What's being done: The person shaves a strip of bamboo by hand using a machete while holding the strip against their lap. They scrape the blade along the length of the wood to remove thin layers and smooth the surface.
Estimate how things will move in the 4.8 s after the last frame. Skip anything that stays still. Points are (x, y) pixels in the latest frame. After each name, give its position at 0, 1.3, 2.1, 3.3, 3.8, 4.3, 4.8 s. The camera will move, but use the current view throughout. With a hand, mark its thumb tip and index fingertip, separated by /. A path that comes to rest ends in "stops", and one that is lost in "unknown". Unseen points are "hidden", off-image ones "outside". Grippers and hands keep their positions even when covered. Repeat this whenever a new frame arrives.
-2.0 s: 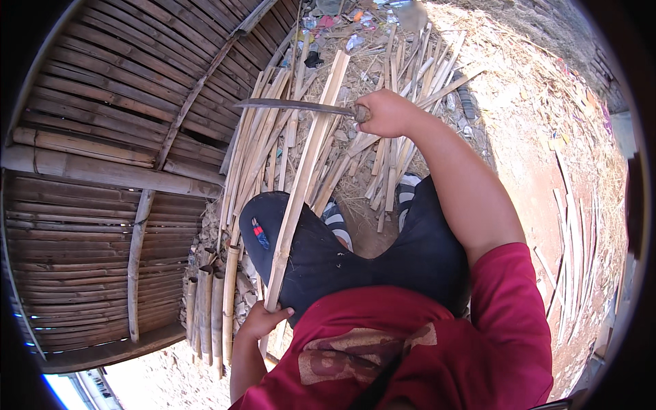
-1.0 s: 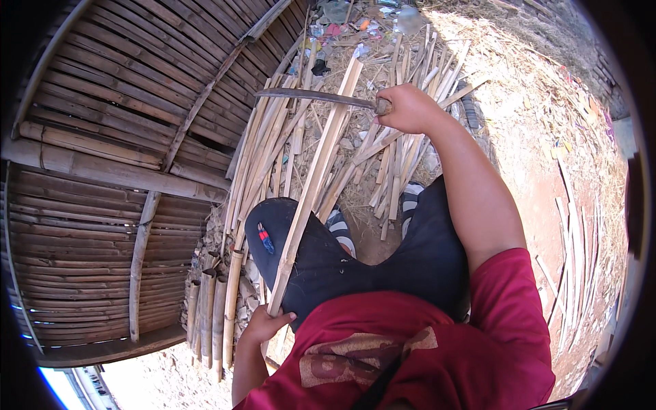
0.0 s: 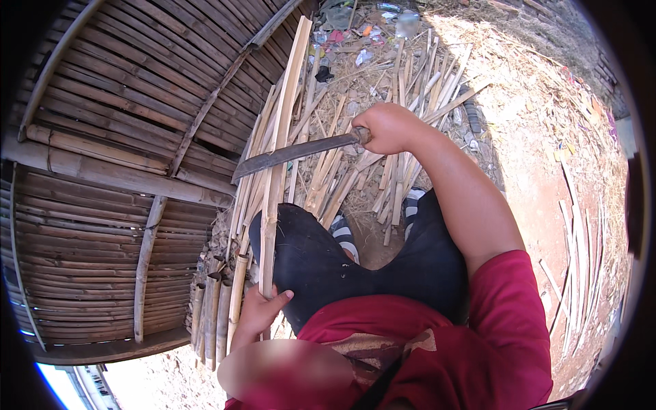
machete: (299, 151) (296, 133) (291, 158) (291, 173) (298, 143) (327, 78) (323, 88)
long bamboo strip: (276, 164) (304, 159) (287, 166) (308, 163) (308, 166) (322, 157) (306, 159)
left hand: (291, 292)/(274, 300) (293, 296)/(277, 303) (283, 297)/(269, 303) (291, 304)/(275, 308) (291, 310)/(274, 313) (299, 306)/(282, 309) (304, 305)/(286, 307)
right hand: (369, 144)/(365, 136) (369, 146)/(367, 137) (364, 158)/(358, 149) (362, 156)/(360, 144) (371, 142)/(371, 133) (387, 113)/(393, 104) (385, 116)/(388, 107)

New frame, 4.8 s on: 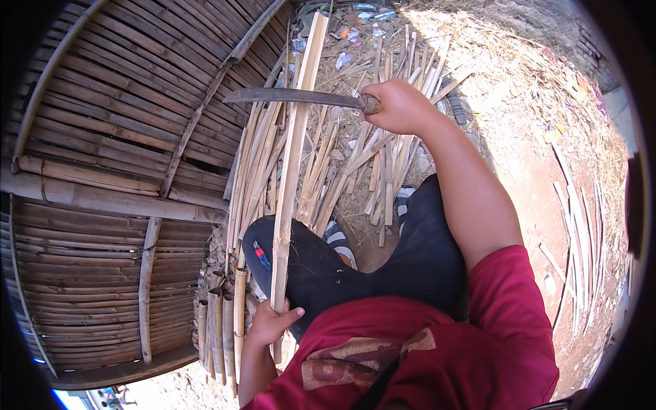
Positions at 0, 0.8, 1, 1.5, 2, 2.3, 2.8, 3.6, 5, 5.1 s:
machete: (300, 95) (278, 183) (289, 112) (280, 148) (280, 169) (287, 117) (287, 131) (304, 78) (270, 205) (269, 192)
long bamboo strip: (292, 167) (286, 161) (283, 164) (285, 162) (289, 163) (293, 164) (288, 163) (291, 168) (295, 154) (293, 153)
left hand: (302, 311)/(285, 315) (291, 310)/(274, 316) (284, 303)/(269, 312) (281, 301)/(265, 313) (281, 302)/(267, 312) (286, 305)/(271, 312) (288, 306)/(271, 312) (287, 308)/(270, 315) (302, 316)/(285, 316) (300, 317)/(284, 316)
right hand: (364, 118)/(367, 108) (352, 156)/(349, 143) (356, 125)/(363, 114) (351, 146)/(354, 131) (350, 152)/(352, 136) (357, 129)/(361, 115) (357, 138)/(359, 125) (363, 114)/(368, 102) (344, 163)/(341, 154) (346, 156)/(344, 147)

